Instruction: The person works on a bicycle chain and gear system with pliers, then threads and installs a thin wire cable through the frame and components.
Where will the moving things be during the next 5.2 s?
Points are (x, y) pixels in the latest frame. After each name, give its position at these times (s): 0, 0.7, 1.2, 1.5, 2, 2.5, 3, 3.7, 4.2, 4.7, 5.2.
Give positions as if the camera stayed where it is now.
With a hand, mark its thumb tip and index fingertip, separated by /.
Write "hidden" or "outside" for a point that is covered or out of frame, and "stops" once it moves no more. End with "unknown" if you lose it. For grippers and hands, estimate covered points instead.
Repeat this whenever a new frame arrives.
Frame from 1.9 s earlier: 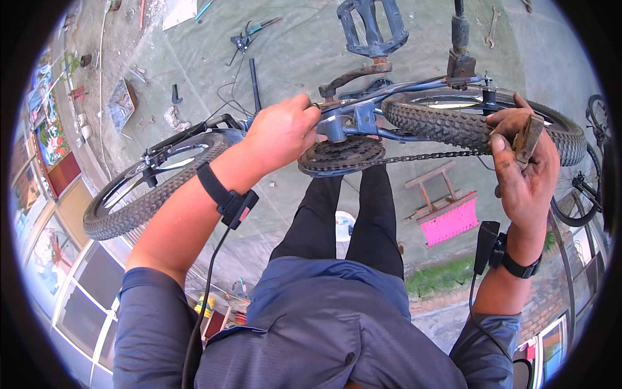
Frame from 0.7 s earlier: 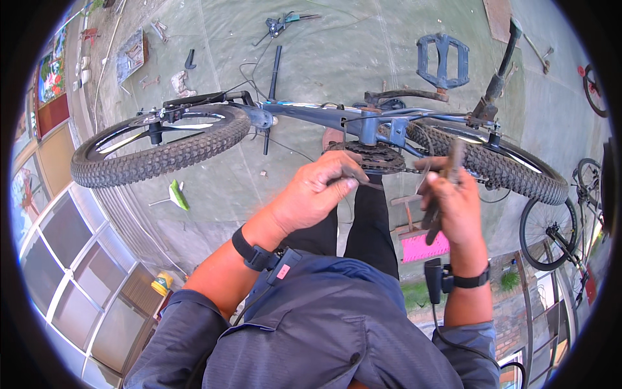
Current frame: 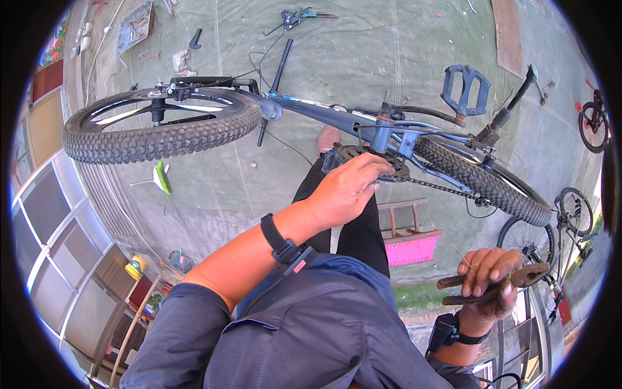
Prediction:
rusty pliers: (498, 285) (525, 272) (522, 268) (516, 263) (515, 257) (516, 264) (517, 267) (495, 269) (519, 237) (466, 208) (472, 202)
thin steel wire cable: (470, 265) (495, 239) (492, 228) (489, 233) (492, 230) (496, 232) (501, 236) (479, 242) (467, 214) (455, 188) (449, 189)
left hand: (376, 186)/(388, 175) (379, 158)/(389, 151) (382, 137)/(388, 133) (386, 133)/(392, 123) (376, 141)/(386, 136) (382, 132)/(390, 127) (442, 185)/(459, 180) (446, 176)/(456, 172) (444, 177)/(447, 171) (439, 186)/(444, 181) (438, 182)/(441, 176)
right hand: (509, 288)/(495, 275) (534, 277)/(524, 262) (532, 273)/(523, 261) (525, 269)/(514, 255) (529, 257)/(520, 242) (529, 262)/(521, 247) (537, 262)/(527, 252) (515, 261)/(502, 256) (525, 213)/(537, 201) (455, 195)/(465, 185) (451, 196)/(458, 190)

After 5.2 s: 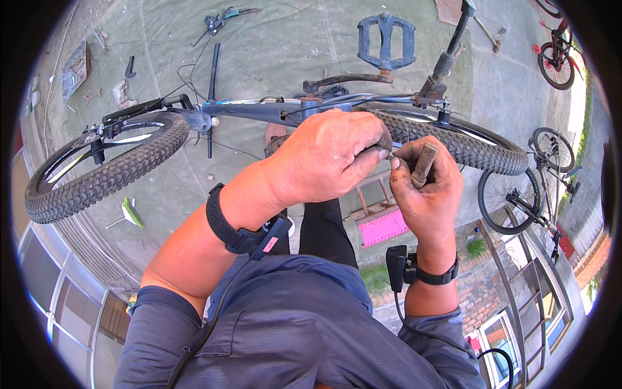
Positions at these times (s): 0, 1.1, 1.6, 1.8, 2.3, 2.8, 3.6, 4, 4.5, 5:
rusty pliers: (423, 167) (415, 155) (425, 161) (424, 159) (419, 156) (421, 150) (426, 153) (454, 150) (359, 226) (307, 259)
thin steel wire cable: (391, 158) (388, 151) (392, 158) (392, 158) (389, 153) (391, 144) (397, 142) hidden hidden hidden
left hand: (373, 154)/(375, 145) (369, 158)/(375, 151) (372, 157)/(379, 148) (374, 159)/(379, 150) (377, 156)/(378, 150) (376, 152)/(376, 145) (370, 140)/(382, 123) (284, 174)/(285, 150) (280, 263)/(277, 245) (323, 290)/(306, 256)
right hand: (396, 165)/(402, 157) (391, 162)/(398, 156) (399, 165)/(404, 158) (398, 165)/(403, 162) (395, 160)/(402, 157) (392, 151)/(402, 148) (404, 154)/(411, 144) (436, 149)/(443, 130) (343, 230)/(337, 218) (285, 274)/(280, 250)

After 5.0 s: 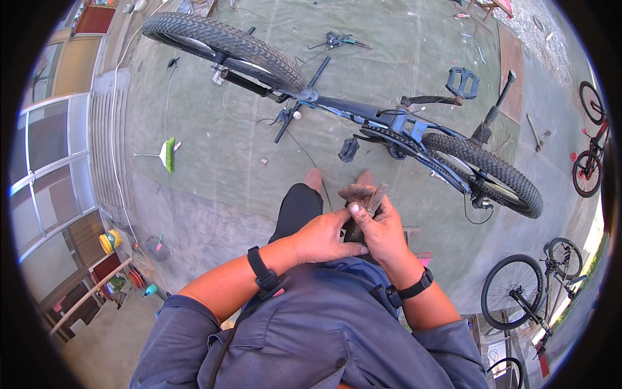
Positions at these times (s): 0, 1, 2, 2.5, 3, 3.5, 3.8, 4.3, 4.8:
rusty pliers: (367, 209) (302, 216) (302, 227) (303, 227) (296, 223) (283, 217) (275, 221) (231, 212) (164, 199)
pink woven folding stool: (420, 257) (420, 257) (404, 269) (419, 276) (400, 261) (315, 238) (270, 225) (184, 201) (133, 176)
left hand: (364, 251)/(358, 219) (298, 233)/(296, 228) (301, 243)/(297, 240) (298, 246)/(300, 238) (289, 243)/(293, 233) (289, 235)/(288, 231) (284, 233)/(288, 228) (237, 210)/(243, 202) (167, 193)/(172, 190)
right hand: (351, 205)/(350, 190) (382, 265)/(386, 268) (393, 271)/(393, 273) (412, 290)/(420, 291) (394, 286)/(410, 280) (356, 281)/(365, 263) (334, 268)/(338, 247) (262, 236)/(261, 211) (224, 214)/(227, 192)

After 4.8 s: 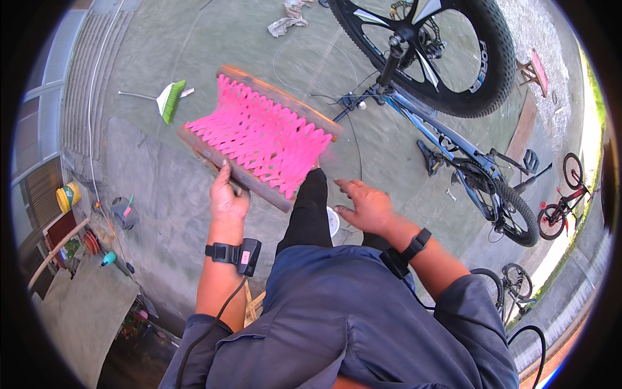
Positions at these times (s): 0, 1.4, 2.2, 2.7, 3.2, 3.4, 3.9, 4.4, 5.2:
rusty pliers: (214, 169) (113, 4) hidden hidden hidden outside (519, 27) hidden hidden
pink woven folding stool: (260, 136) (157, 7) outside outside outside outside (529, 21) (463, 26) (458, 30)
left hand: (224, 162)/(229, 158) (122, 6)/(123, 8) unknown
right hand: (340, 212)/(341, 184) (326, 47)/(334, 55) (284, 6)/(278, 15) outside outside outside (414, 8)/(405, 11) (433, 22)/(426, 26) (451, 36)/(443, 42)

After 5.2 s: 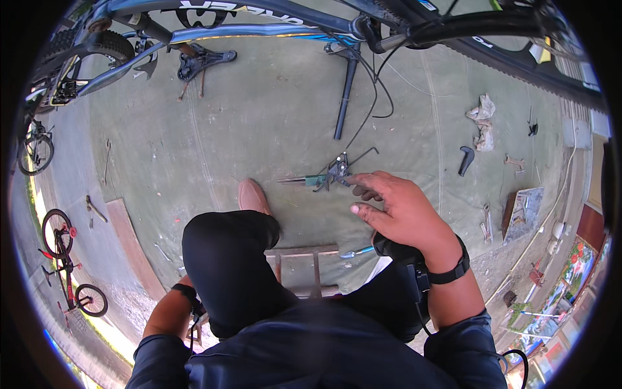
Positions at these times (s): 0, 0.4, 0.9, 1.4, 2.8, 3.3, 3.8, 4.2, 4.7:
rusty pliers: hidden (122, 168) (193, 113) (262, 150) (310, 217) (305, 228) (306, 227) (305, 227) (294, 211)
left hand: (229, 266)/(221, 262) (137, 197)/(137, 195) (193, 241)/(194, 196) (266, 193)/(261, 183) (282, 248)/(294, 232) (282, 250)/(294, 238) (281, 249)/(295, 237) (281, 248)/(295, 236) (284, 229)/(298, 206)
right hand: (354, 211)/(354, 182) (392, 186)/(395, 164) (427, 174)/(425, 154) (391, 158)/(390, 140) (375, 168)/(379, 148) stops

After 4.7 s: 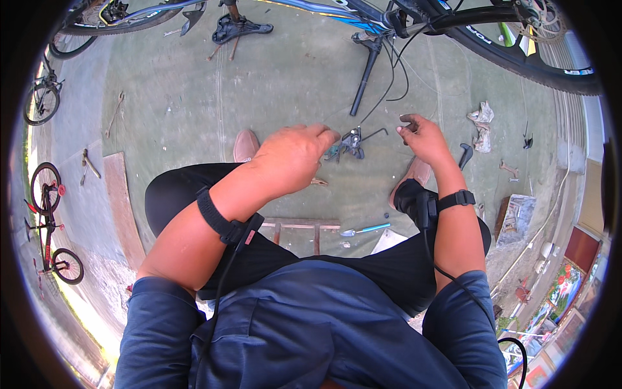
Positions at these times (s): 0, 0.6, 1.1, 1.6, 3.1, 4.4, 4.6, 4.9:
black brake and shifter lever: (351, 144) (351, 148) (339, 161) (355, 154) (373, 184) (340, 209) (310, 223) hidden
thin steel wire cable: hidden hidden hidden hidden (390, 155) (396, 156) (387, 155) (374, 122)
black cable housing: (385, 94) (387, 99) (383, 107) (390, 103) (407, 99) (438, 81) (431, 80) (419, 75)
left hand: (310, 162)/(327, 141) (273, 133)/(275, 111) (278, 138)/(282, 117) (353, 177)/(344, 137) (364, 201)/(376, 159) (340, 224)/(358, 202) (366, 199)/(368, 199) (365, 147)/(370, 156)
right hand: (398, 129)/(403, 120) (358, 147)/(368, 142) (345, 145)/(349, 148) (356, 133)/(355, 143) (411, 93)/(402, 98) (435, 80)/(428, 79) (427, 83)/(419, 80) (416, 92)/(400, 86)

